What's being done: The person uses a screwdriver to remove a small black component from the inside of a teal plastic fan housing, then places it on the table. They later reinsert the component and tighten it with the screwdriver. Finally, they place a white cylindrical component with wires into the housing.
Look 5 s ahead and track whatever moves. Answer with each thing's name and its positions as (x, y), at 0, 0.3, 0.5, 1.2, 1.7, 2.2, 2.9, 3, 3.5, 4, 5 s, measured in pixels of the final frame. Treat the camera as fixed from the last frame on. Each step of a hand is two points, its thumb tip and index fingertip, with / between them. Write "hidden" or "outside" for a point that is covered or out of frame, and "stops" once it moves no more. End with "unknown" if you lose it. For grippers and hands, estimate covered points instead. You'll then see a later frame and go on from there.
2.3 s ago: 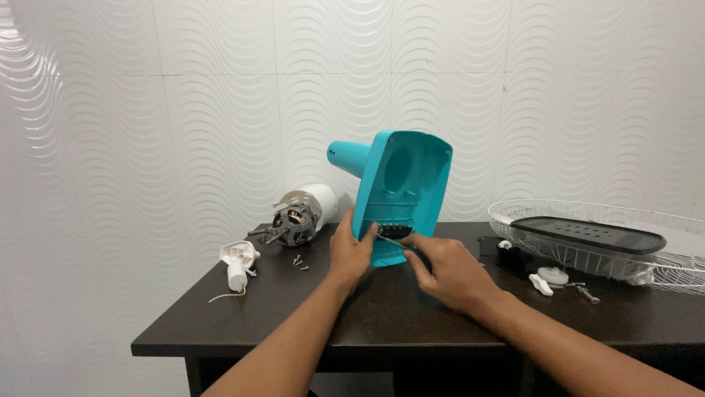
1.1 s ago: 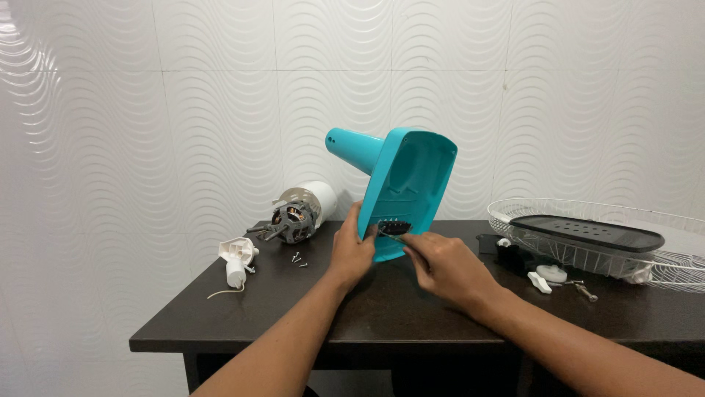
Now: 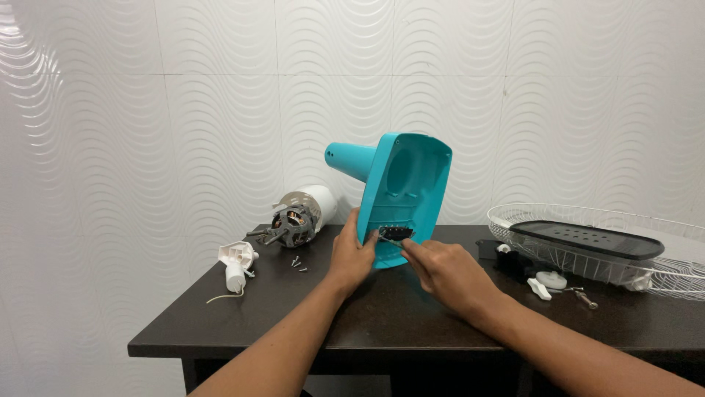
right hand: (405, 258)/(405, 244) (411, 259)/(402, 240) (410, 259)/(398, 240) (407, 248)/(415, 248) (402, 255)/(414, 249) (404, 256)/(409, 248) (405, 251)/(417, 249) (403, 253)/(416, 248) (404, 252)/(413, 253) (409, 241)/(425, 248) (408, 253)/(414, 247)

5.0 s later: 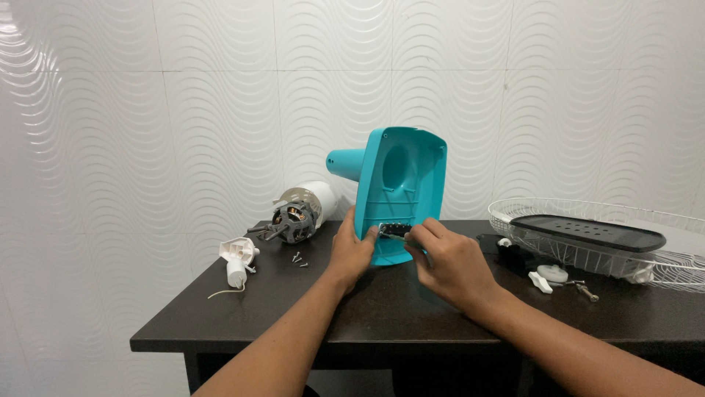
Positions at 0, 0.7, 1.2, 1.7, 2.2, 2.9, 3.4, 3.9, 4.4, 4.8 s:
right hand: (407, 249)/(412, 243) (404, 248)/(417, 244) (405, 248)/(410, 242) (415, 239)/(428, 236) (410, 242)/(422, 241) (413, 240)/(426, 243) (411, 245)/(416, 243) (413, 238)/(423, 239) (413, 245)/(418, 238) (418, 248)/(417, 238)

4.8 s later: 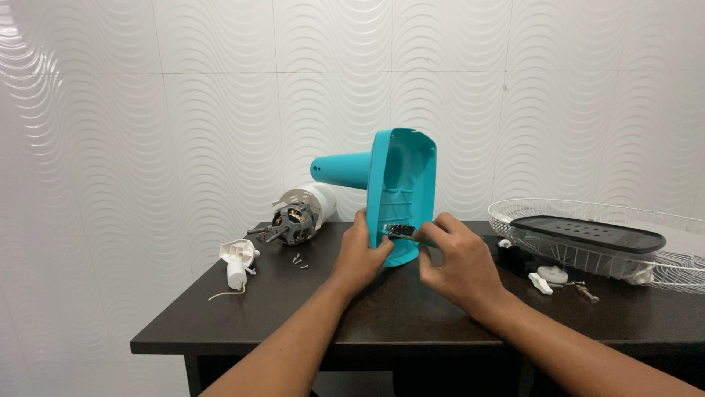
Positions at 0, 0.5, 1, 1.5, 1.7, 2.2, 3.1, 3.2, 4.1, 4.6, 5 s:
teal plastic fan base housing: (400, 195) (399, 195) (400, 196) (400, 195) (398, 195) (400, 195) (401, 195) (402, 195) (424, 196) (426, 197) (418, 197)
left hand: (389, 236)/(375, 209) (386, 234)/(374, 208) (387, 233)/(376, 208) (387, 232)/(374, 209) (386, 232)/(373, 209) (388, 233)/(375, 210) (387, 233)/(375, 209) (389, 233)/(376, 211) (403, 239)/(393, 208) (405, 241)/(396, 209) (399, 239)/(388, 211)
right hand: (420, 249)/(419, 239) (415, 241)/(424, 238) (421, 249)/(420, 239) (416, 240)/(426, 241) (414, 246)/(420, 240) (414, 249)/(419, 234) (426, 246)/(428, 239) (429, 248)/(432, 238) (406, 244)/(410, 234) (409, 248)/(412, 237) (418, 245)/(425, 238)

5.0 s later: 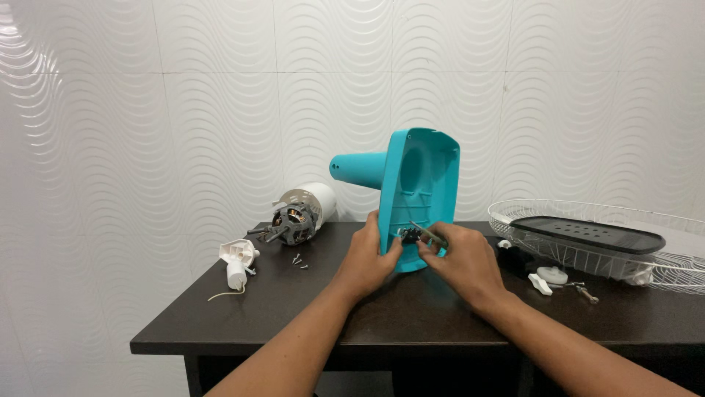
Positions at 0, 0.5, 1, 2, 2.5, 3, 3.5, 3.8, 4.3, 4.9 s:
teal plastic fan base housing: (419, 197) (414, 198) (414, 198) (417, 203) (411, 206) (408, 207) (401, 206) stops
green-handled screwdriver: (432, 236) (486, 241) (489, 242) (426, 246) (421, 245) (425, 242) (435, 235) (438, 230) stops
left hand: (400, 239)/(389, 212) (399, 237)/(386, 211) (399, 238)/(386, 211) (390, 246)/(385, 219) (381, 245)/(380, 224) (378, 248)/(378, 230) (371, 232)/(347, 199) (420, 249)/(411, 206) (420, 245)/(412, 210) (414, 245)/(415, 211)
right hand: (419, 246)/(426, 238) (480, 266)/(491, 258) (485, 267)/(499, 261) (425, 253)/(429, 234) (423, 254)/(424, 236) (424, 248)/(424, 228) (428, 242)/(432, 228) (432, 233)/(439, 222) (430, 239)/(440, 214) (430, 243)/(433, 207)

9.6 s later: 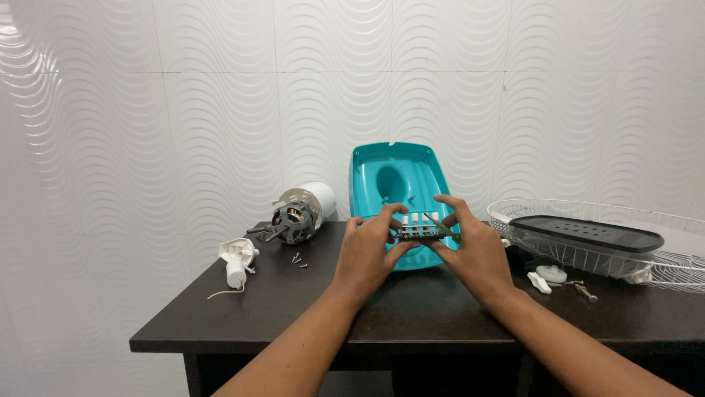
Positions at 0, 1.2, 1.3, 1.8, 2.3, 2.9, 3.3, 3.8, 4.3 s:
right hand: (430, 246)/(438, 198) (426, 246)/(428, 200) (426, 247)/(427, 200) (426, 246)/(433, 201) (425, 244)/(431, 213) stops

